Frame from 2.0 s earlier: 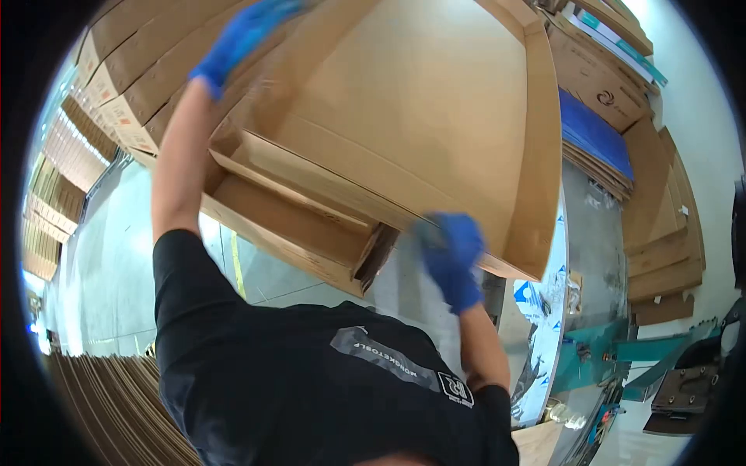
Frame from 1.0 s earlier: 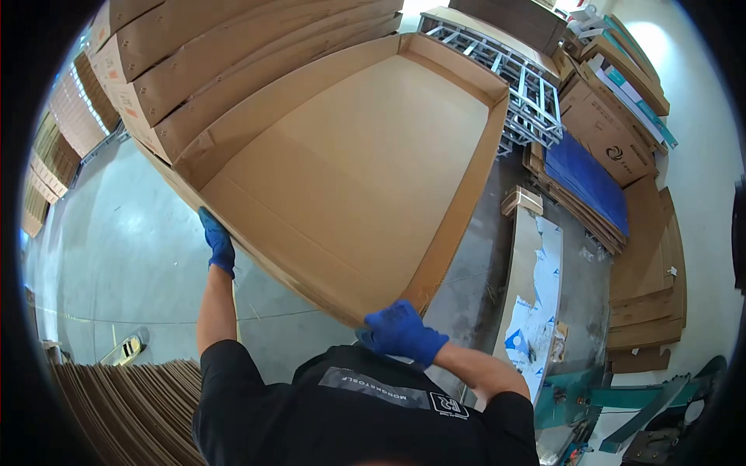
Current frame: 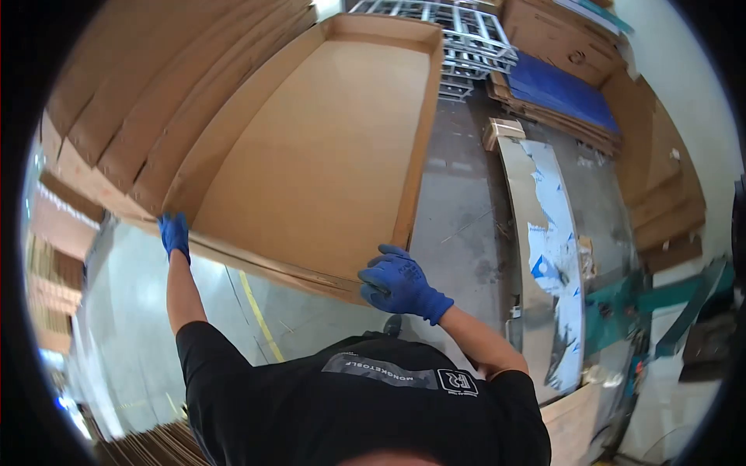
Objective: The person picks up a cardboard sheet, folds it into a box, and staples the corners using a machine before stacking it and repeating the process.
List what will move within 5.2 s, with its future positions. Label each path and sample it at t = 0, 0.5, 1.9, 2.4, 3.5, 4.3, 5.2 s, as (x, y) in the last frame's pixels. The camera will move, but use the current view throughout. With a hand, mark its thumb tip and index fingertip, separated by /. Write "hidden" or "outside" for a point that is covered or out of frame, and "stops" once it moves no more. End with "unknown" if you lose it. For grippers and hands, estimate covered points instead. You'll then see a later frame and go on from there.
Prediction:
open cardboard tray: (321, 157) (336, 144) (375, 65) (368, 42) (366, 57) (436, 64) (371, 216)
left hand: (177, 212)/(174, 211) (283, 146)/(260, 136) (396, 53)/(383, 51) (383, 52)/(369, 51) (382, 54)/(371, 57) (494, 104)/(487, 107) (375, 294)/(361, 295)
right hand: (366, 291)/(362, 273) (464, 306)/(464, 286) (448, 26)/(443, 21) (368, 9)/(361, 1) (390, 21)/(382, 20) (446, 74)/(439, 78) (353, 263)/(334, 277)

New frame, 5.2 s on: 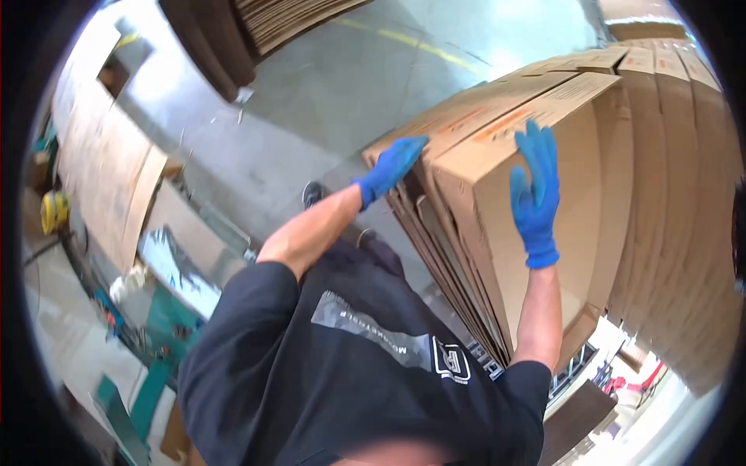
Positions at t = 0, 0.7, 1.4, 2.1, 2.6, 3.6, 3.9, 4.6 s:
open cardboard tray: (554, 221) (563, 180) (561, 175) (488, 347) stops
printed foldable cardboard box sheet: hidden hidden hidden outside hidden (148, 187) (159, 187) (90, 324)
left hand: (418, 150)/(425, 139) (419, 151)/(406, 158) (416, 150)/(408, 134) outside/(152, 12) (150, 29)/(148, 39) (178, 269)/(186, 271) (205, 279)/(207, 264) (122, 428)/(119, 438)
right hand: (514, 160)/(521, 131) (537, 100)/(533, 96) (591, 70)/(602, 71) outside outside (133, 176)/(124, 168) (145, 194)/(140, 174) unknown

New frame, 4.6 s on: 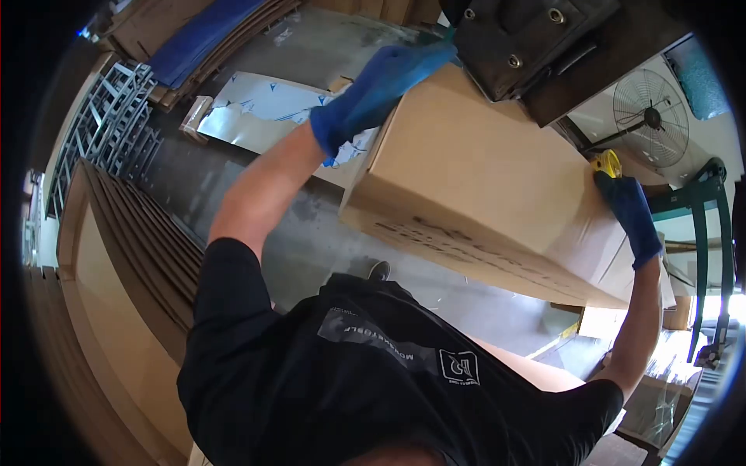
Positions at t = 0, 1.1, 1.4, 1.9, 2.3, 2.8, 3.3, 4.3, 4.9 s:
printed foldable cardboard box sheet: (478, 204) (484, 189) (472, 182) (467, 281) (445, 238) (309, 164) (334, 107) (372, 173) (438, 115)
left hand: (436, 81)/(453, 53) (406, 107)/(419, 106) (375, 84)/(380, 66) (447, 262)/(457, 257) (409, 201)/(446, 167) (394, 174)/(389, 168) (395, 11)/(391, 7) (426, 73)/(389, 71) (149, 24)/(148, 18)
right hand: (597, 176)/(603, 196) (596, 175)/(599, 184) (581, 172)/(593, 192) (334, 216)/(334, 198) (571, 313)/(567, 306) (430, 193)/(426, 174) (478, 103)/(475, 95) (558, 229)/(553, 212) (702, 289)/(717, 296)

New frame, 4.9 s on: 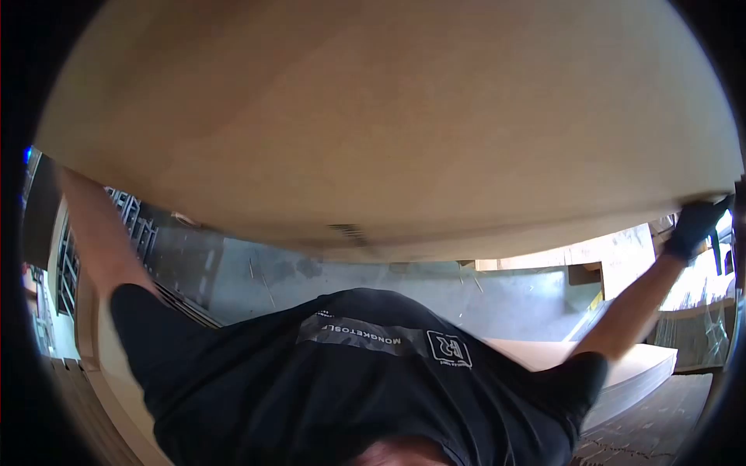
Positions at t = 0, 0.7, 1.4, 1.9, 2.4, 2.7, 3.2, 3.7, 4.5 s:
printed foldable cardboard box sheet: (379, 140) (427, 197) (432, 200) (467, 192) (455, 174) (441, 180) (485, 250) (353, 210) (319, 189)
left hand: (129, 117)/(126, 111) (359, 161)/(350, 154) (372, 154)/(376, 164) (380, 103)/(400, 104) (369, 146)/(382, 141) (342, 138)/(341, 112) (452, 240)/(465, 228) (418, 225)/(412, 211) (352, 132)/(350, 136)
right hand: (692, 194)/(708, 191) (434, 190)/(455, 188) (517, 173)/(533, 182) (551, 116)/(541, 104) (541, 123)/(545, 137) (520, 136)/(535, 146) (355, 276)/(346, 264) (470, 237)/(455, 239) (439, 181)/(431, 179)

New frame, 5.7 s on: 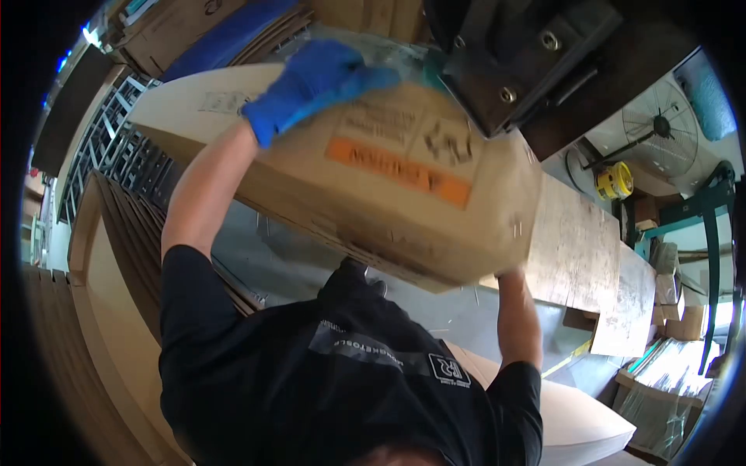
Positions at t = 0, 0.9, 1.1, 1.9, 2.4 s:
printed foldable cardboard box sheet: (356, 192) (109, 401) (120, 412) (120, 424) hidden
right hand: (503, 203)/(496, 207) (140, 444)/(118, 423) (158, 431)/(135, 416) (169, 403)/(152, 394) (556, 433)/(566, 433)

